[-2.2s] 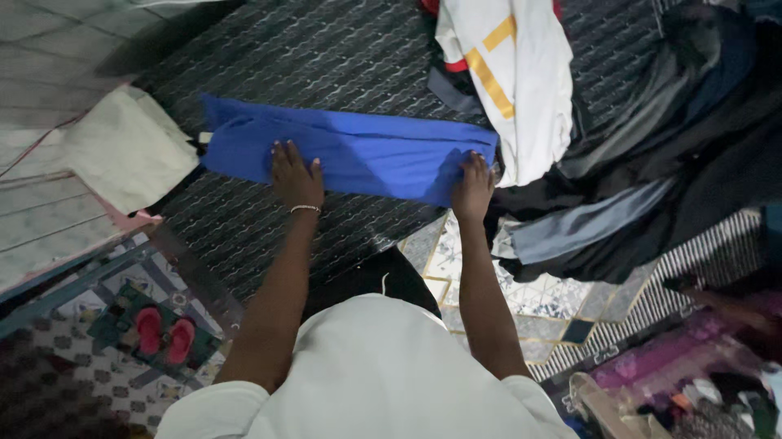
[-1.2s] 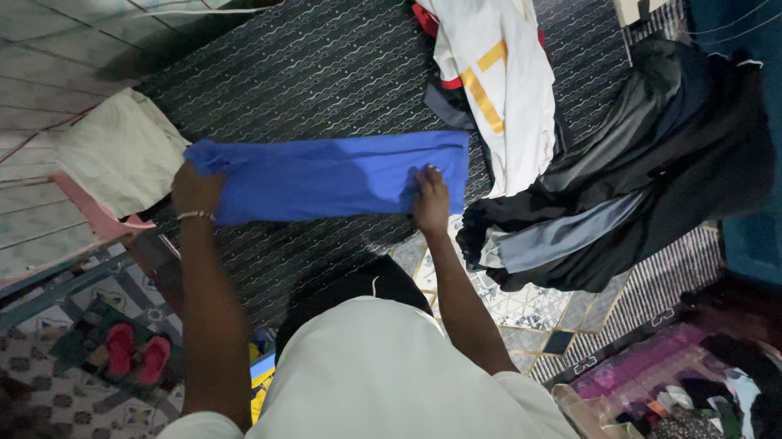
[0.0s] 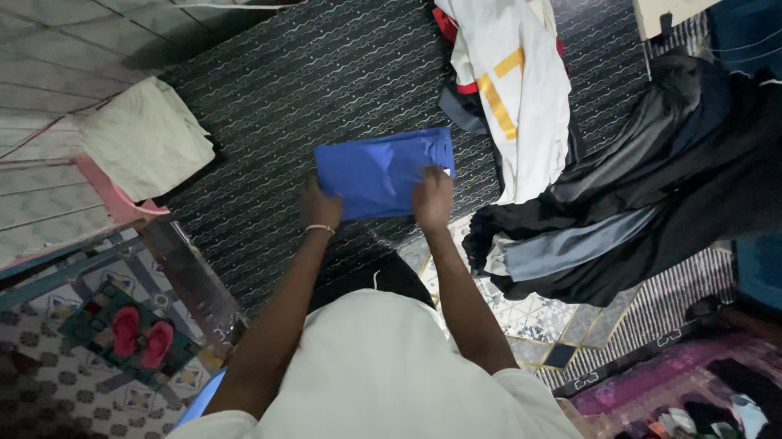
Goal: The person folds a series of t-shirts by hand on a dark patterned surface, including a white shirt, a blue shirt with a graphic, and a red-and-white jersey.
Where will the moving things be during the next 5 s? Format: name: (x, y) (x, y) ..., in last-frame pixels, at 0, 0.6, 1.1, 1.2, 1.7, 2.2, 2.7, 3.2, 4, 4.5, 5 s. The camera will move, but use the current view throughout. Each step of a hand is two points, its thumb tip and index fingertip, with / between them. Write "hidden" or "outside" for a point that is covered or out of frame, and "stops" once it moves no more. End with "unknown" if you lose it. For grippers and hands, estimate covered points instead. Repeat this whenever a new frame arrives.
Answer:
blue t-shirt: (384, 174) (368, 181) (360, 183) (367, 179) (367, 184) (364, 182) (363, 184) (362, 185) (349, 197) (340, 210) (312, 212)
left hand: (337, 196)/(313, 176) (329, 197)/(323, 186) (343, 201)/(331, 186) (373, 197)/(355, 175) (379, 200)/(392, 174) (383, 195)/(393, 171) (382, 201)/(384, 169) (378, 221)/(380, 172) (352, 220)/(354, 192) (320, 238)/(316, 217) (316, 238)/(310, 220)
right hand: (426, 183)/(433, 165) (377, 196)/(381, 181) (361, 221)/(365, 202) (387, 208)/(383, 195) (394, 218)/(404, 205) (382, 224)/(396, 200) (383, 233)/(392, 201) (381, 232)/(391, 199) (369, 207)/(382, 184) (361, 205)/(362, 201) (334, 217)/(338, 198)

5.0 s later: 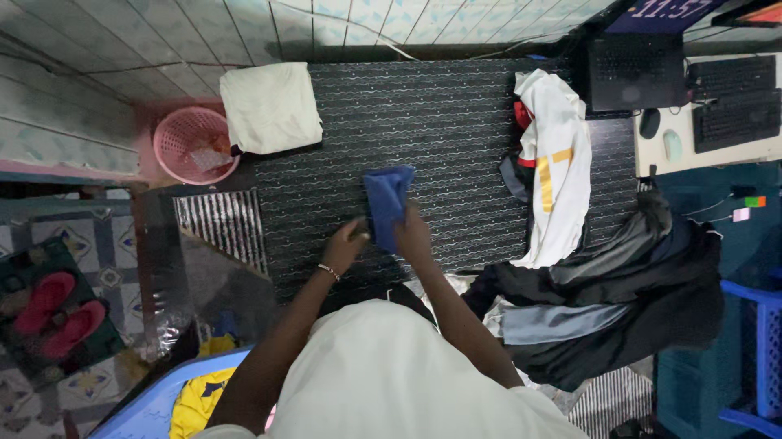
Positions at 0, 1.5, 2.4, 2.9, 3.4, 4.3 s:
blue t-shirt: (387, 207) (258, 115) (241, 91) (245, 84) (263, 75) (263, 75)
left hand: (364, 238)/(361, 223) (228, 127)/(231, 111) (229, 107)/(210, 93) (270, 119)/(259, 93) (305, 124)/(293, 97) (413, 241)/(426, 222)
right hand: (397, 220)/(403, 207) (271, 109)/(278, 103) (263, 95)/(271, 75) (292, 151)/(286, 133) (359, 199)/(356, 182) (448, 223)/(447, 218)

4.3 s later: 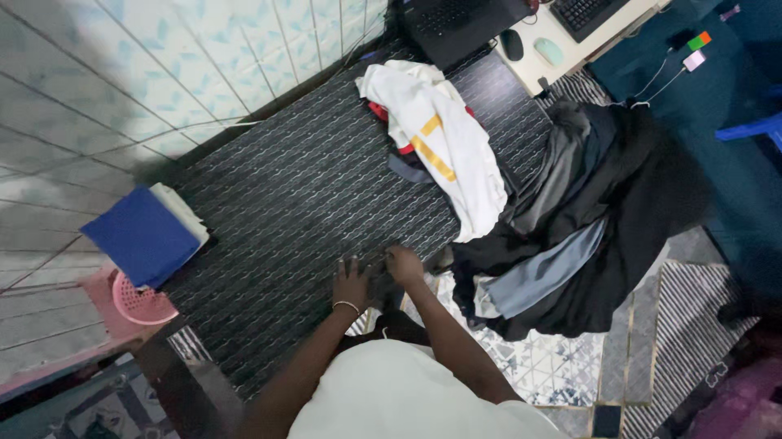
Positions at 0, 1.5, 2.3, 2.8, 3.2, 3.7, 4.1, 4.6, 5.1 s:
red-and-white jersey: (440, 140) (367, 218) (352, 256) (339, 264) (342, 284) (359, 330) (389, 348) (391, 349) (371, 338)
left hand: (365, 293)/(369, 266) (355, 267)/(353, 257) (337, 317)/(339, 318) (298, 298)/(307, 287) (321, 326)/(328, 308) (374, 405)/(386, 373) (366, 400)/(368, 363) (362, 405)/(366, 383) (329, 382)/(328, 370)
right hand: (387, 257)/(386, 252) (365, 295)/(359, 290) (382, 250)/(394, 237) (312, 335)/(304, 333) (343, 295)/(339, 301) (364, 329)/(359, 323) (419, 333)/(424, 331) (441, 353)/(441, 345) (448, 357)/(445, 348)

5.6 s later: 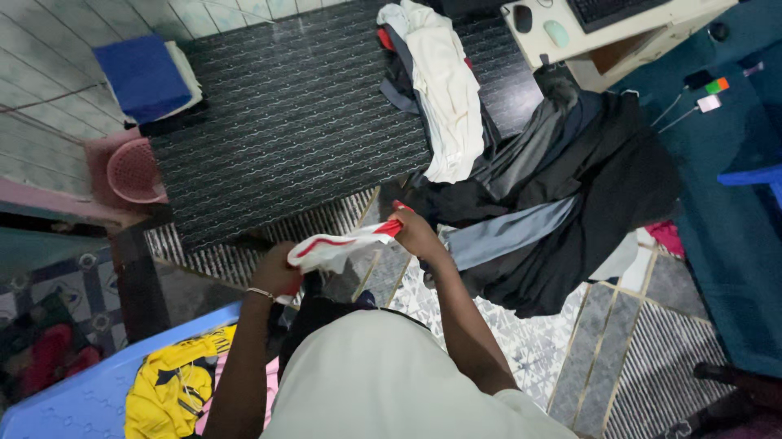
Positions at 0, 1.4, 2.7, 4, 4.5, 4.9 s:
red-and-white jersey: (342, 250) (332, 252) (284, 162) (287, 151) (297, 131) (304, 119)
left hand: (301, 265)/(304, 252) (255, 281)/(251, 272) (205, 148)/(188, 138) (260, 170)/(240, 159) (304, 167)/(285, 143) (297, 145)/(290, 123)
right hand: (390, 231)/(390, 223) (411, 232)/(405, 220) (337, 127)/(352, 102) (319, 130)/(330, 106) (360, 145)/(362, 138) (380, 177)/(391, 177)

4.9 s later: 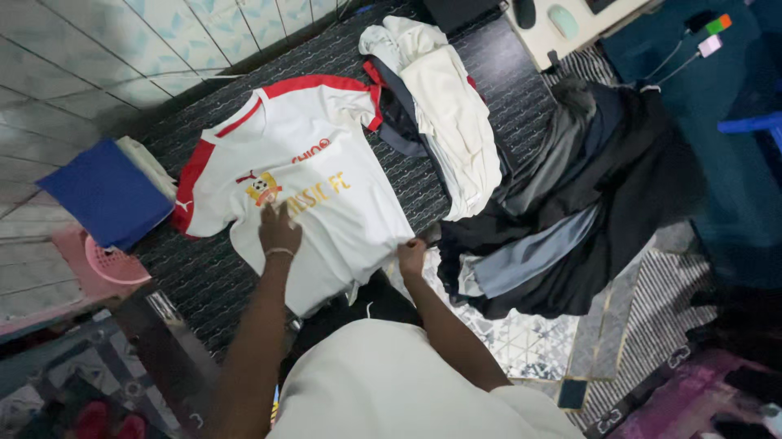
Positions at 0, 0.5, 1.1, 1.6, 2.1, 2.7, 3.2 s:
red-and-white jersey: (299, 189) (295, 181) (294, 186) (308, 198) (313, 201) stops
left hand: (298, 219)/(284, 195) (325, 279)/(324, 257) (369, 263)/(369, 259) (377, 251)/(371, 253) (387, 248)/(384, 251) (387, 252)/(385, 248) (369, 244)/(372, 241)
right hand: (399, 238)/(409, 234) (386, 248)/(390, 242) (380, 243)/(382, 235) (395, 248)/(398, 231) (388, 259)/(391, 242) (396, 251)/(395, 249) (429, 239)/(429, 238)

